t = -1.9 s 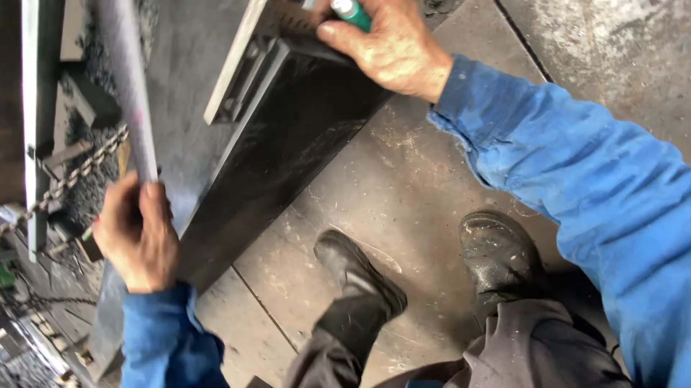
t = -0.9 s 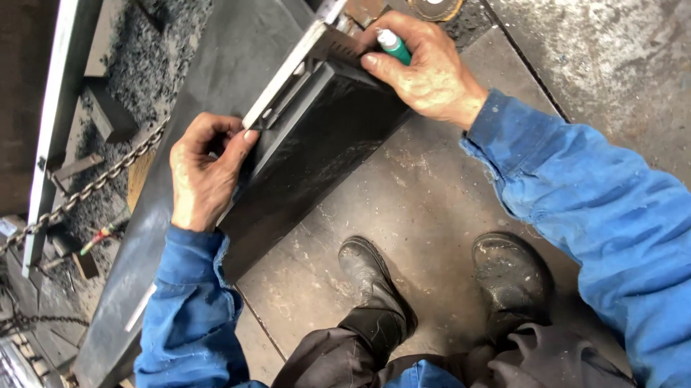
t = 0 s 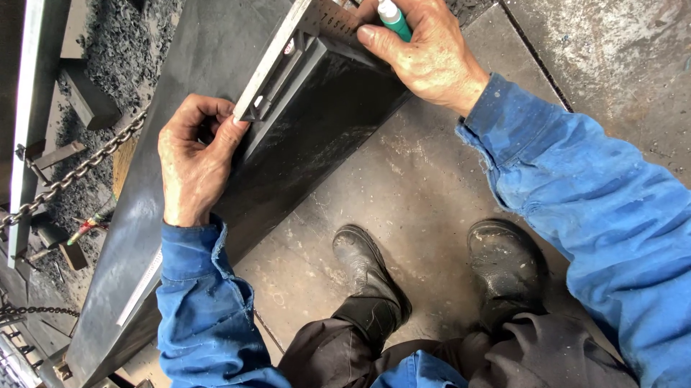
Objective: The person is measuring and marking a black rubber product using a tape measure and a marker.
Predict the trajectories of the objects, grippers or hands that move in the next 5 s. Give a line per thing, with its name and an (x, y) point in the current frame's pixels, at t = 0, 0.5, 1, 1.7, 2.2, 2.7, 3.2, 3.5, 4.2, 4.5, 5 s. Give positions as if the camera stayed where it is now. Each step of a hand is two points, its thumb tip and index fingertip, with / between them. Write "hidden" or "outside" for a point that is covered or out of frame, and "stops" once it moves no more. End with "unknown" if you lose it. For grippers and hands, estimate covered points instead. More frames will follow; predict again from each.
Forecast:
white measuring tape strip: (240, 119) (247, 105) (256, 101) (265, 86) (262, 88) (256, 89) (260, 86) (257, 83) (243, 59) stops
green marker with white tip: (395, 20) (392, 15) outside outside outside outside outside outside outside outside outside
L-shaped steel try square: (294, 34) (293, 21) (334, 32) (394, 48) stops
left hand: (246, 118)/(235, 117) (243, 117)/(233, 115) (248, 116)/(236, 116) (261, 95)/(250, 95) (259, 97)/(244, 96) (257, 97)/(244, 97) (258, 97)/(243, 97) (254, 92)/(240, 91) (240, 66)/(227, 63) stops

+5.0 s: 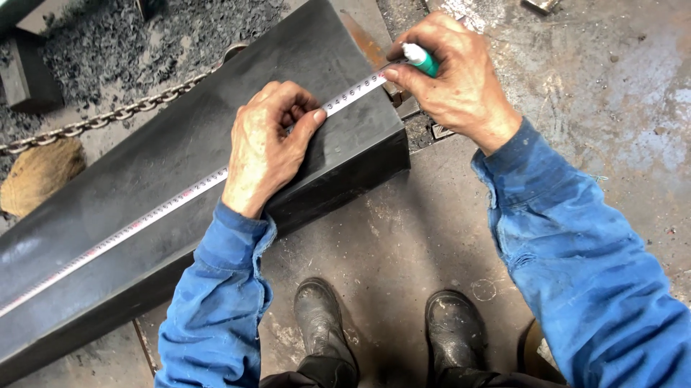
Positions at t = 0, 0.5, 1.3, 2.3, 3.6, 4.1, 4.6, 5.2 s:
white measuring tape strip: (328, 109) (328, 108) (206, 184) (220, 183) (213, 180) (222, 177) (230, 163) (232, 165)
green marker with white tip: (420, 59) (414, 62) (417, 62) (438, 49) (486, 30) (495, 60) (456, 50) (503, 54)
left hand: (321, 115)/(311, 108) (322, 115)/(310, 109) (203, 188)/(193, 183) (194, 191)/(181, 189) (202, 189)/(193, 180) stops
right hand: (389, 75)/(402, 56) (382, 81)/(396, 52) (400, 81)/(405, 65) (421, 79)/(433, 54) (497, 54)/(472, 47) (455, 55)/(474, 39) (420, 59)/(446, 23) (456, 49)/(494, 24)

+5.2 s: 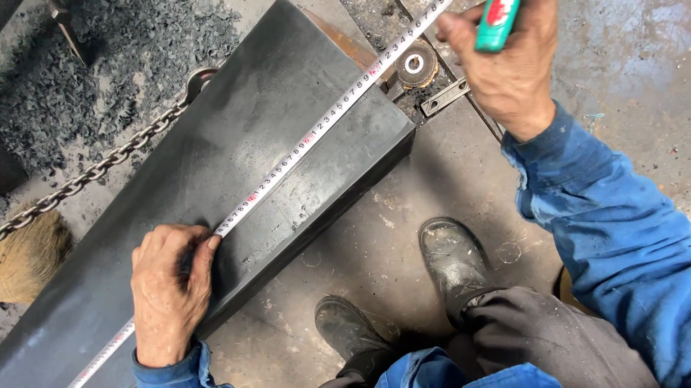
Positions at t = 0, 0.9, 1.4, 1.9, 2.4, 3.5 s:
white measuring tape strip: (240, 211) (234, 219) stops
green marker with white tip: (498, 22) (468, 13) (451, 32) (452, 34) stops
right hand: (444, 27)/outside (427, 31)/(419, 23) (407, 53)/(414, 22) (408, 54)/(415, 25) (408, 55)/(415, 22) (408, 56)/(419, 21)

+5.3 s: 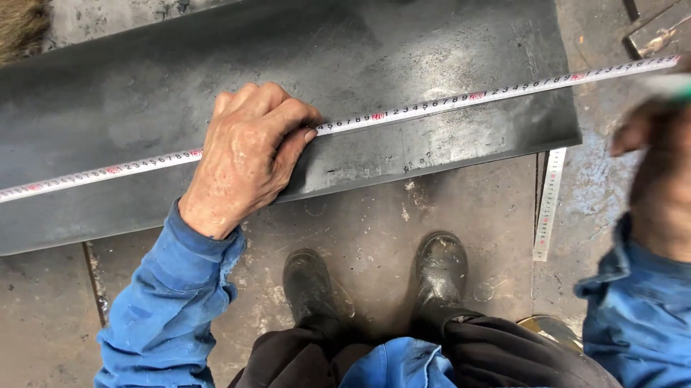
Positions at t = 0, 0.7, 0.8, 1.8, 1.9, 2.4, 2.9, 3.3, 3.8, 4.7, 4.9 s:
green marker with white tip: (669, 88) (485, 108) (481, 109) (471, 112) (472, 113) (471, 114) (473, 112) (471, 112) (472, 111) (515, 99) (608, 97)
right hand: (660, 118)/(661, 104) (446, 117)/(462, 110) (443, 118)/(459, 110) (436, 120)/(449, 113) (435, 121)/(449, 113) (435, 121)/(449, 113) (436, 120)/(451, 112) (435, 119)/(450, 114) (434, 118)/(451, 114) (468, 111)/(480, 106) (552, 99)/(572, 70)

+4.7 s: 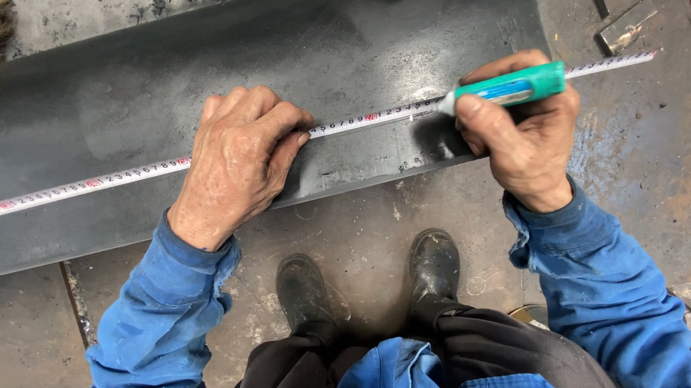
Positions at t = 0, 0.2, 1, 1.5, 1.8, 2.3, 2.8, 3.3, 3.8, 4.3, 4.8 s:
white measuring tape strip: (321, 130) (321, 131) (324, 130) (323, 131) (322, 132) (320, 131) (291, 133) (275, 135) (277, 136) (243, 145) (244, 151)
green marker with white tip: (504, 88) (594, 83) (582, 112) (506, 98) (560, 79) (539, 82) (515, 81) (499, 81) (526, 79) (491, 84) (487, 87)
left hand: (304, 139)/(307, 126) (306, 137)/(308, 126) (306, 139)/(309, 129) (306, 138)/(309, 129) (304, 139)/(307, 129) (305, 138)/(307, 131) (264, 141)/(259, 131) (242, 145)/(232, 140) (233, 148)/(225, 140) (149, 171)/(138, 171) (151, 172)/(139, 176)
right hand: (459, 102)/(470, 97) (541, 86)/(558, 57) (547, 117)/(570, 53) (463, 105)/(475, 83) (547, 79)/(554, 57) (530, 97)/(535, 74) (511, 92)/(512, 69) (488, 90)/(492, 70) (512, 87)/(520, 66) (481, 91)/(485, 69) (476, 94)/(477, 72)

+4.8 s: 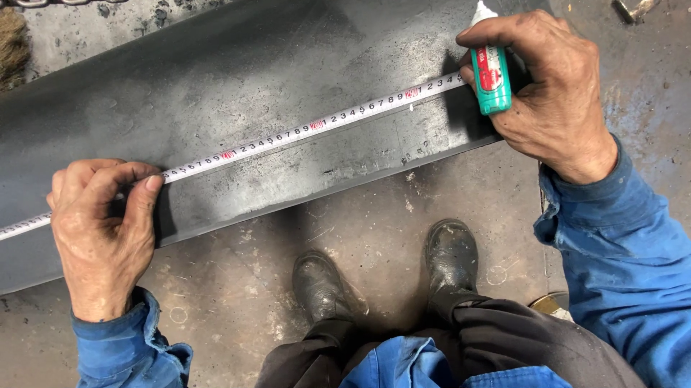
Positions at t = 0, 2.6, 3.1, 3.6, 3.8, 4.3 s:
white measuring tape strip: (243, 151) (128, 189) (124, 191) (130, 190) (115, 200) (77, 212)
green marker with white tip: (489, 65) hidden hidden (450, 35) (341, 101) (162, 180)
left hand: (159, 179)/(148, 183) (85, 209)/(74, 206) (84, 211)/(68, 206) (83, 212)/(67, 206) (81, 215)/(67, 210) (71, 214)/(55, 212)

